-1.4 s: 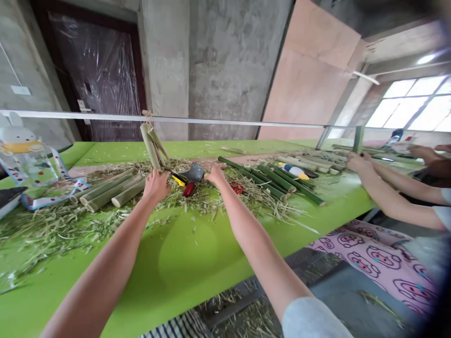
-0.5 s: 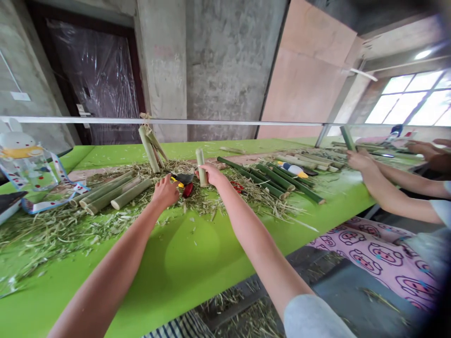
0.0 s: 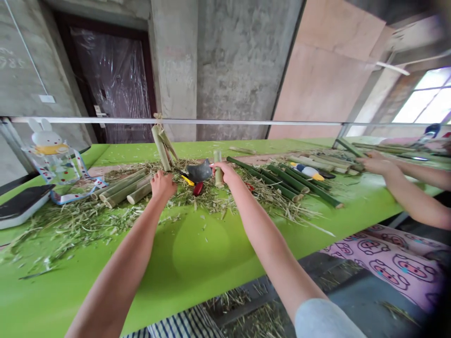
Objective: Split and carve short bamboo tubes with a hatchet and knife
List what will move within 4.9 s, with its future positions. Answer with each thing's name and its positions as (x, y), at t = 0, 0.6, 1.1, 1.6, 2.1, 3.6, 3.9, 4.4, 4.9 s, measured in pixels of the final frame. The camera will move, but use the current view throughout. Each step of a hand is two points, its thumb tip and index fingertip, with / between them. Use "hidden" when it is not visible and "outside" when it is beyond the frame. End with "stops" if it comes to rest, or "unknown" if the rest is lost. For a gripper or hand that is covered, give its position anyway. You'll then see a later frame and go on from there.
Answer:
short pale bamboo tube: (218, 168) (235, 158) (241, 156) (246, 155) (246, 156) (239, 178) stops
black sandpaper sheet with tan backing: (199, 171) (199, 171) (199, 171) (199, 171) (199, 171) hidden (205, 159) stops
notched pale bamboo tube: (142, 192) (146, 190) (145, 190) (145, 190) (145, 190) (184, 170) (184, 172) (162, 166) (152, 164)
left hand: (172, 182)/(172, 176) (155, 188)/(148, 182) (154, 189)/(150, 183) (154, 188)/(150, 183) (154, 188)/(148, 183) (188, 172)/(183, 178) (186, 171)/(184, 176) (166, 162)/(172, 164) (151, 160)/(165, 163)
right hand: (212, 166)/(213, 166) (236, 152)/(228, 147) (241, 148)/(230, 140) (236, 149)/(227, 141) (238, 143)/(225, 142) unknown

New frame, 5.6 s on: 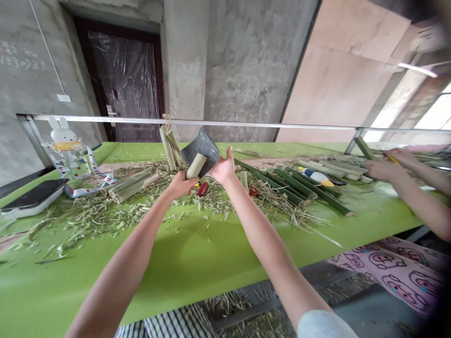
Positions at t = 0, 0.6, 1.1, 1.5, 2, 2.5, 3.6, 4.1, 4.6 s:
black sandpaper sheet with tan backing: (202, 150) (203, 156) (219, 152) (216, 154) (219, 156) (211, 159) (212, 164) (223, 169) (241, 173)
notched pale bamboo tube: (192, 173) (194, 180) (205, 175) (205, 178) (208, 175) (199, 177) (202, 175) (207, 176) (200, 181)
left hand: (196, 183)/(194, 184) (203, 186)/(200, 189) (208, 185)/(202, 182) (206, 199)/(205, 193) (207, 189)/(206, 183) (203, 187)/(199, 183) (202, 186)/(197, 175) (203, 186)/(203, 178) (199, 191)/(197, 183)
right hand: (222, 145)/(206, 151) (202, 164)/(203, 159) (208, 149)/(210, 153) (205, 154)/(207, 157) (210, 153)/(212, 153) (202, 160)/(207, 157) (208, 155)/(210, 156) (225, 156)/(229, 159) (244, 161)/(245, 164)

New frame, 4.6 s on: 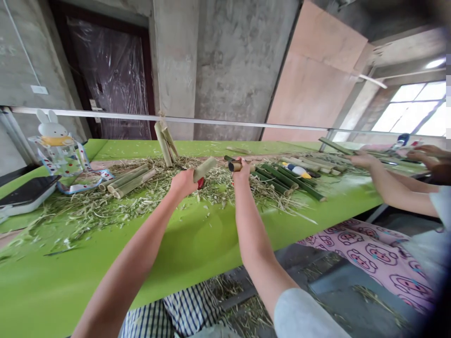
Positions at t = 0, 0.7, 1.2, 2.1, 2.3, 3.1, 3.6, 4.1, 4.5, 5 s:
black sandpaper sheet with tan backing: (236, 165) (209, 160) (210, 160) (213, 160) (204, 164) (202, 172) (203, 172) (199, 171) (196, 170) (192, 174)
notched pale bamboo tube: (199, 173) (200, 172) (203, 176) (171, 147) (190, 155) (191, 161) (192, 164) (195, 164) (196, 169) (191, 185)
left hand: (198, 182)/(196, 175) (202, 187)/(202, 184) (202, 186)/(201, 180) (178, 155)/(175, 152) (193, 161)/(186, 149) (194, 168)/(190, 160) (194, 166)/(193, 161) (196, 168)/(193, 158) (192, 172)/(193, 163) (187, 169)/(193, 158)
right hand: (237, 155)/(239, 157) (197, 156)/(200, 159) unknown

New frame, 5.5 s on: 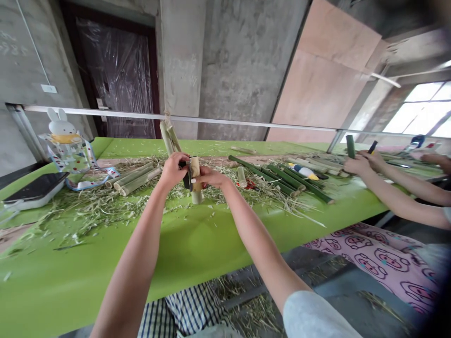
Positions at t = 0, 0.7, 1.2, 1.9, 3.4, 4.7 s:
black sandpaper sheet with tan backing: (192, 172) (198, 181) (196, 171) (195, 182) (197, 173) (200, 167)
notched pale bamboo tube: (197, 185) (203, 181) (198, 171) (187, 180) (187, 173) (185, 171)
left hand: (185, 167)/(189, 162) (191, 165)/(189, 164) (184, 163)/(184, 156) (187, 185)/(185, 183) (184, 180)/(184, 179) (183, 177)/(181, 175)
right hand: (192, 182)/(189, 176) (205, 194)/(201, 189) (197, 183)/(197, 175) (202, 192)/(200, 185) (201, 174)/(197, 170) (200, 164)/(198, 162)

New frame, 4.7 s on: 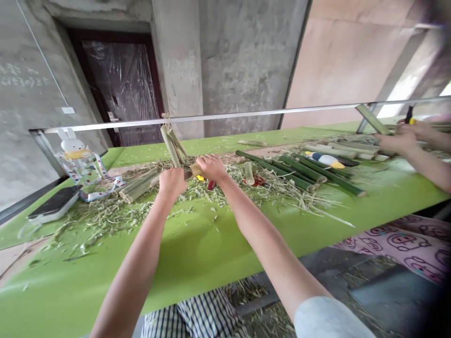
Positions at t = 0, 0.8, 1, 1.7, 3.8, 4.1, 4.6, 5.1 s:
black sandpaper sheet with tan backing: (199, 169) (225, 150) (251, 141) (232, 149) (208, 170) (205, 168) stops
notched pale bamboo tube: (186, 174) (178, 169) (170, 187) stops
long-notched pale bamboo tube: (143, 188) (143, 188) (143, 188) (152, 179) hidden (192, 188) (192, 189) (190, 184)
left hand: (181, 182)/(180, 180) (158, 192)/(158, 193) (116, 198)/(118, 199) (153, 183)/(149, 177) unknown
right hand: (199, 166)/(198, 164) (230, 148)/(230, 149) (243, 145)/(248, 144) (244, 142)/(224, 143) (209, 151)/(211, 162) (206, 153)/(206, 161) (199, 154)/(203, 160) (198, 155)/(201, 158)

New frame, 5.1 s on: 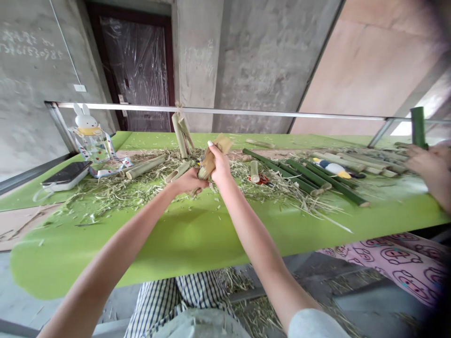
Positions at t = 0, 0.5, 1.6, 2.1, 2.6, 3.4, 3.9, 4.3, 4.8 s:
black sandpaper sheet with tan backing: (214, 157) (214, 158) (247, 150) (276, 153) (274, 158) (267, 156) (252, 150) (197, 177) (197, 177)
long-notched pale bamboo tube: (199, 170) (197, 166) (192, 155) (202, 160) (205, 167) (207, 168) (200, 159) (195, 149) (205, 159)
right hand: (210, 143)/(212, 147) (206, 154)/(213, 156) (251, 148)/(243, 144) (273, 144)/(260, 141) (271, 143)/(256, 142) (263, 143)/(249, 137) (248, 145)/(237, 143) (260, 137)/(232, 131) (261, 141)/(227, 129)

